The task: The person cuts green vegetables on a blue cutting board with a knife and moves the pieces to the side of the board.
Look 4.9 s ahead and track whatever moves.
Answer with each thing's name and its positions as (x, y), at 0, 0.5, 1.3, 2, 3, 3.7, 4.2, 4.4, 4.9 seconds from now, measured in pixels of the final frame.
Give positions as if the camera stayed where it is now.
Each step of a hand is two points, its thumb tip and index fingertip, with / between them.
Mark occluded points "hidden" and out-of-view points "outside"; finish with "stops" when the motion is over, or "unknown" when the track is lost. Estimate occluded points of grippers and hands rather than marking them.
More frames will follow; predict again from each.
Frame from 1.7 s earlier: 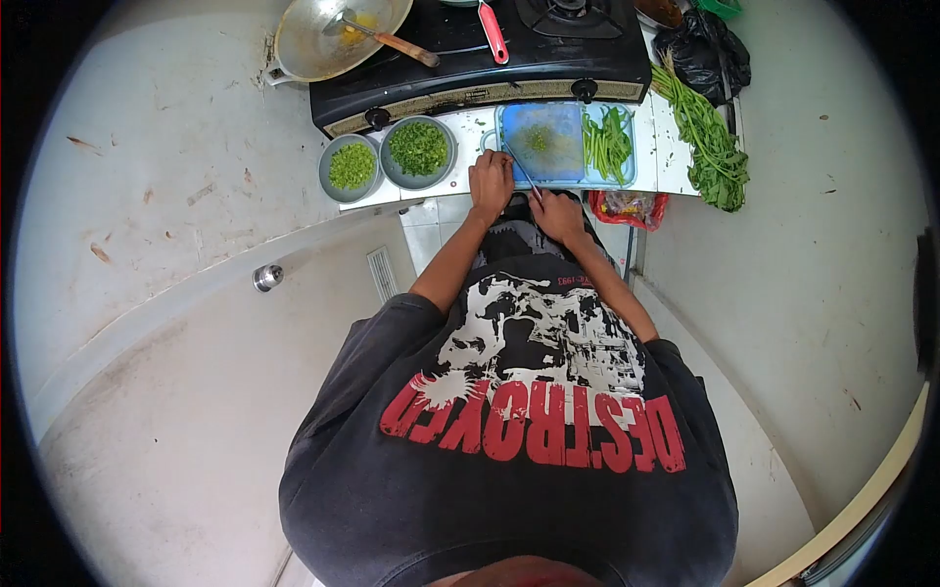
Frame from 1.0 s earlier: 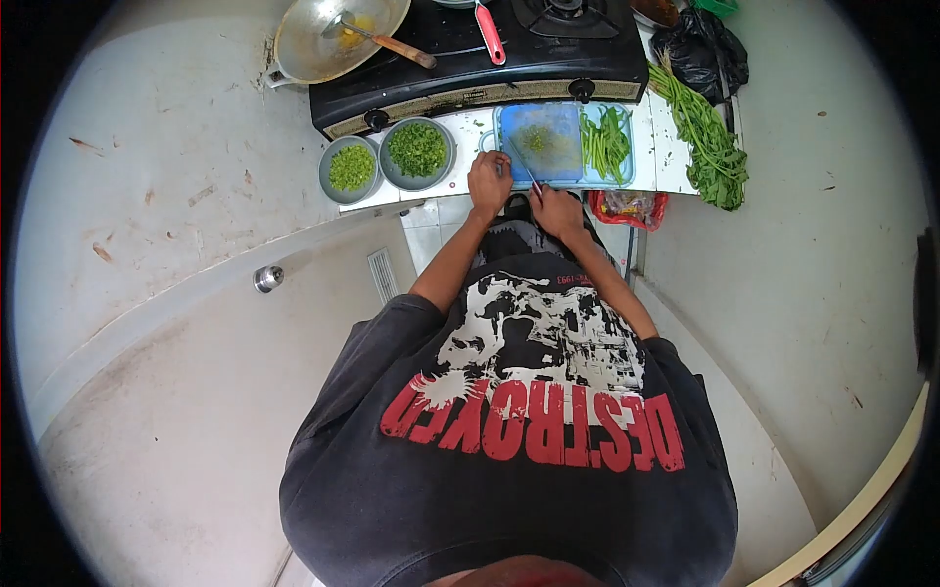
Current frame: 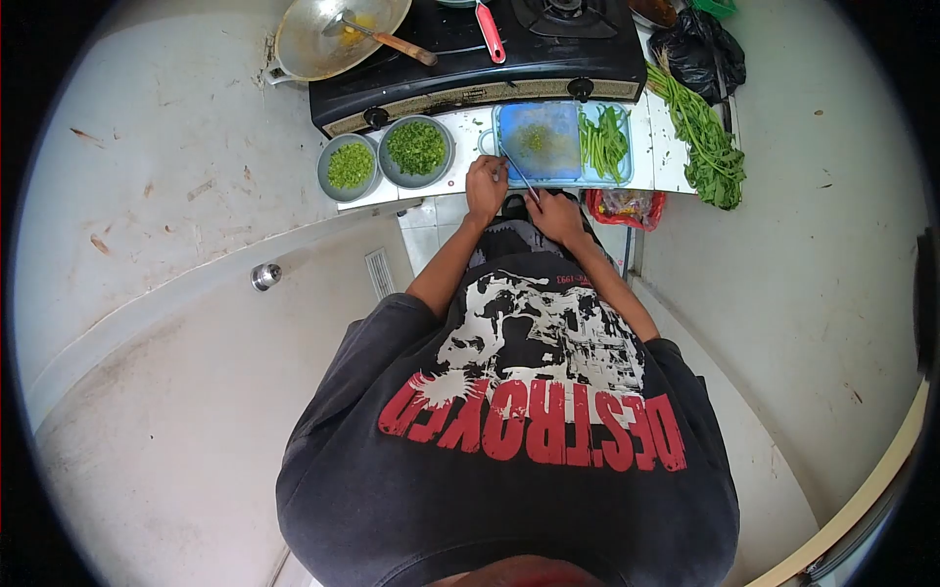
red-handled kitchen knife: (523, 179) (524, 180) (560, 152) (572, 165) (543, 140) (546, 149) (614, 146) (633, 154) (648, 163)
left hand: (504, 167)/(506, 159) (504, 173)/(507, 159) (535, 173)/(552, 144) (533, 154)/(550, 128) (483, 163)/(487, 152) (501, 147)/(505, 139) (569, 155)/(574, 146) (578, 154)/(589, 143) (585, 151)/(584, 137)
right hand: (528, 199)/(540, 202) (527, 201)/(541, 205) (569, 173)/(581, 174) (584, 191)/(599, 193) (539, 160)/(549, 171) (546, 167)/(558, 175) (614, 166)/(615, 180) (628, 176)/(627, 194) (646, 184)/(643, 201)

